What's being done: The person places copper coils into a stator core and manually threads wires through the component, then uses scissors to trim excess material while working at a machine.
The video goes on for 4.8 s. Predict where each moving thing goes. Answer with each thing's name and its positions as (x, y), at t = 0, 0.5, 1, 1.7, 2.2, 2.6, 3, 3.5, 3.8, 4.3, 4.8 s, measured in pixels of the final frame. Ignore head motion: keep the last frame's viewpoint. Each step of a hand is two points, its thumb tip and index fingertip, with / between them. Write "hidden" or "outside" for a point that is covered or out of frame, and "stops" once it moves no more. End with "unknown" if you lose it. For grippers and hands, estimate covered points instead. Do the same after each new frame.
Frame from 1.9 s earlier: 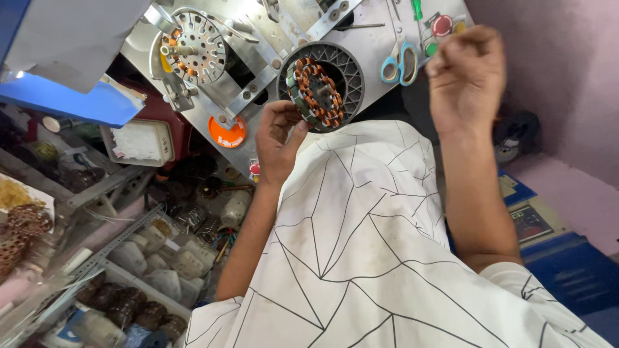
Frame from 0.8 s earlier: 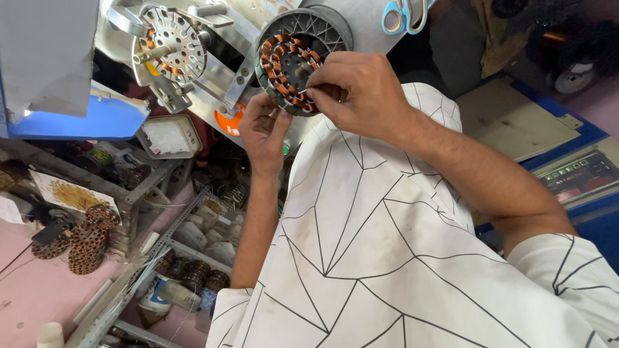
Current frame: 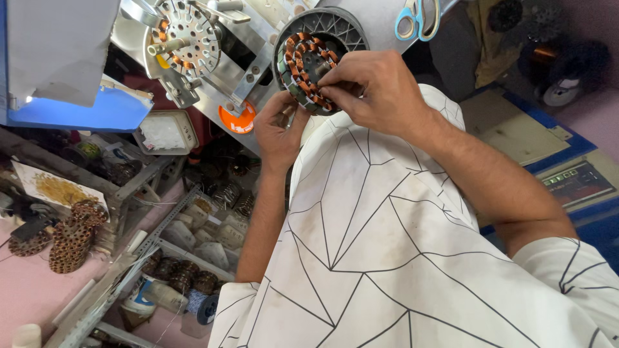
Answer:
copper-wound stator with shaft: (309, 72) (317, 69) (308, 60) (309, 61) (313, 62) (316, 61) (314, 63) (319, 63) (321, 61) (316, 53) (318, 57)
left hand: (308, 106)/(305, 95) (302, 118)/(291, 112) (358, 104)/(348, 71) (332, 95)/(325, 89) (265, 99)/(282, 89) (286, 92)/(304, 78) (315, 92)/(316, 83) (320, 90)/(321, 82) (314, 94)/(315, 89) (320, 87)/(308, 71) (326, 81)/(319, 73)
right hand: (324, 91)/(324, 81) (352, 75)/(366, 49) (356, 84)/(348, 73) (351, 94)/(352, 84) (349, 68)/(351, 66) (349, 67)/(352, 65) (340, 69)/(346, 66) (353, 70)/(348, 63) (350, 77)/(341, 60) (349, 77)/(343, 61) (349, 82)/(344, 63)

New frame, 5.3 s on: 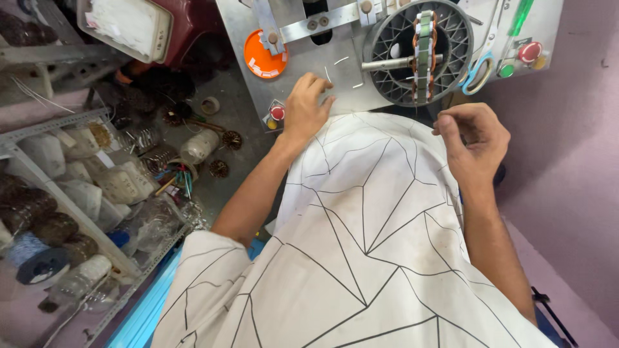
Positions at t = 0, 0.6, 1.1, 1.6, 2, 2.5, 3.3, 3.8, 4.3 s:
copper-wound stator with shaft: (424, 58) (424, 58) (426, 67) (414, 81) (414, 83) (423, 79) (437, 80) (425, 59) hidden
short white insulation strip: (340, 60) (351, 55) (450, 99) (439, 87) hidden hidden hidden hidden hidden
left hand: (333, 99)/(329, 88) (350, 56)/(345, 53) (420, 103)/(409, 89) (399, 91)/(399, 85) (405, 95)/(405, 87) (415, 92)/(412, 87) (421, 89)/(415, 66) (485, 103)/(493, 93) (472, 95)/(489, 53)
right hand: (444, 116)/(447, 118) (445, 128)/(452, 128) (450, 108)/(466, 98) (441, 94)/(454, 82) (441, 90)/(450, 75) (447, 88)/(453, 81) (489, 103)/(495, 96) (554, 96)/(554, 103) (481, 90)/(483, 81)

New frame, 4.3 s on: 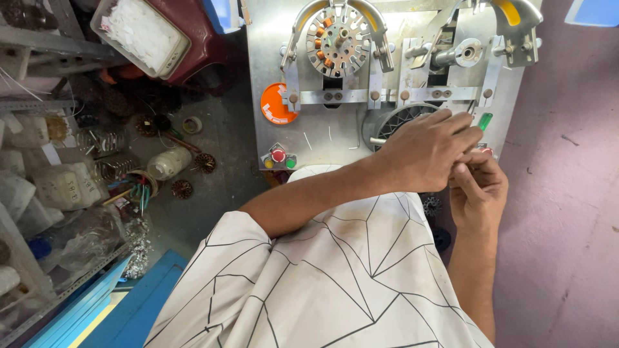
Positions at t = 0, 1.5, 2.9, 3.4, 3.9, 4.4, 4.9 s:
copper-wound stator with shaft: hidden (427, 144) (453, 135) (453, 135) (440, 142) (432, 144) (427, 146)
left hand: (457, 168)/(474, 140) (400, 150)/(406, 145) (429, 168)/(434, 163) (401, 143)/(400, 138) (401, 151)/(405, 147) stops
right hand: (459, 166)/(462, 159) (440, 164)/(445, 163) (436, 173)/(442, 170) (451, 164)/(457, 162) (439, 160)/(444, 160) (427, 158)/(432, 152) (439, 160)/(446, 153)

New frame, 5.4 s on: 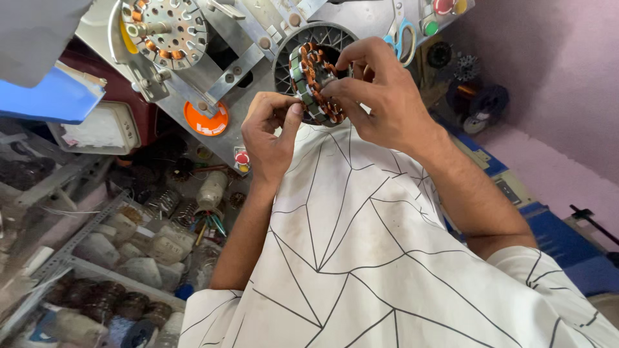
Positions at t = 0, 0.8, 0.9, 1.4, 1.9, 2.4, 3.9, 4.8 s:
copper-wound stator with shaft: (317, 84) (330, 78) (327, 75) (327, 70) (310, 71) (285, 79) (305, 50) (320, 56)
short white insulation strip: (243, 116) (243, 116) (243, 116) (243, 116) (243, 116) hidden (332, 48) (342, 40)
left hand: (297, 105)/(297, 102) (288, 114)/(268, 92) (306, 108)/(293, 88) (317, 86)/(313, 81) (229, 105)/(230, 107) (272, 90)/(270, 81) (319, 96)/(299, 78) (326, 88)/(318, 78)
right hand: (340, 95)/(328, 90) (362, 86)/(374, 64) (350, 104)/(351, 70) (339, 112)/(342, 65) (338, 101)/(329, 90) (282, 181)/(273, 182) (340, 42)/(343, 37) (351, 36)/(353, 34)

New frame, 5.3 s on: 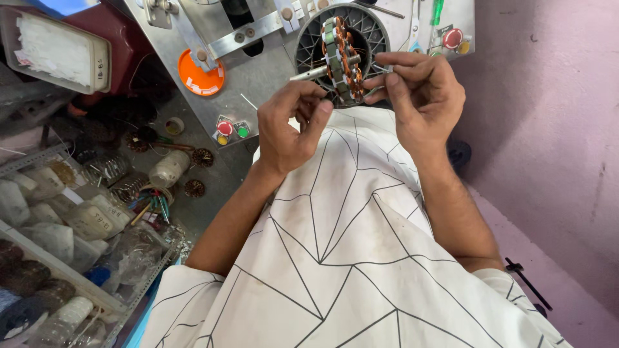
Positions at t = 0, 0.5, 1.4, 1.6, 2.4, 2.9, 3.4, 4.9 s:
copper-wound stator with shaft: (341, 61) (336, 65) (336, 65) (337, 66) (340, 71) (326, 91) (344, 83) (359, 85)
left hand: (328, 102)/(319, 97) (326, 109)/(317, 91) (328, 88)/(322, 77) (330, 89)/(325, 82) (318, 87)/(315, 86) (362, 99)/(359, 72) (346, 100)/(349, 68) (348, 111)/(349, 67)
right hand: (395, 72)/(403, 77) (350, 89)/(352, 73) (355, 89)/(356, 75) (356, 87)/(358, 76) (400, 72)/(396, 67) (526, 44)/(533, 44) (392, 101)/(409, 94) (376, 97)/(380, 88)

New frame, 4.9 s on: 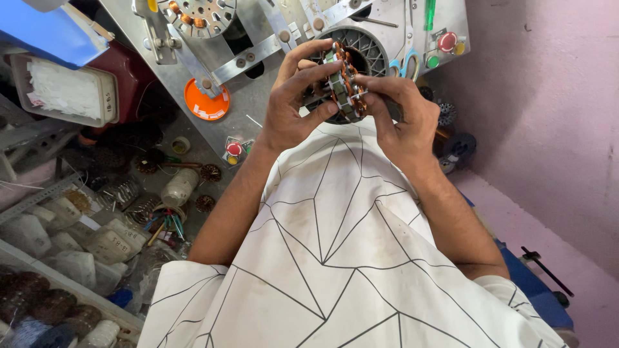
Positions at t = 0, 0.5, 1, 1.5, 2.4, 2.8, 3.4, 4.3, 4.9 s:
copper-wound stator with shaft: (344, 82) (354, 83) (310, 83) (310, 83) (331, 80) (336, 80) (331, 84) (328, 86) (317, 98)
left hand: (341, 109)/(338, 64) (335, 111)/(336, 67) (358, 107)/(353, 98) (351, 110)/(356, 98) (320, 97)/(316, 100) (327, 102)/(325, 98) (336, 109)/(330, 105) (335, 110)/(331, 106) (340, 116)/(334, 107)
right hand: (366, 92)/(370, 84) (374, 88)/(392, 61) (371, 102)/(375, 94) (371, 100)/(381, 91) (371, 99)/(377, 95) (380, 94)/(385, 91) (377, 97)/(382, 94) (378, 95)/(382, 92) (375, 108)/(372, 91)

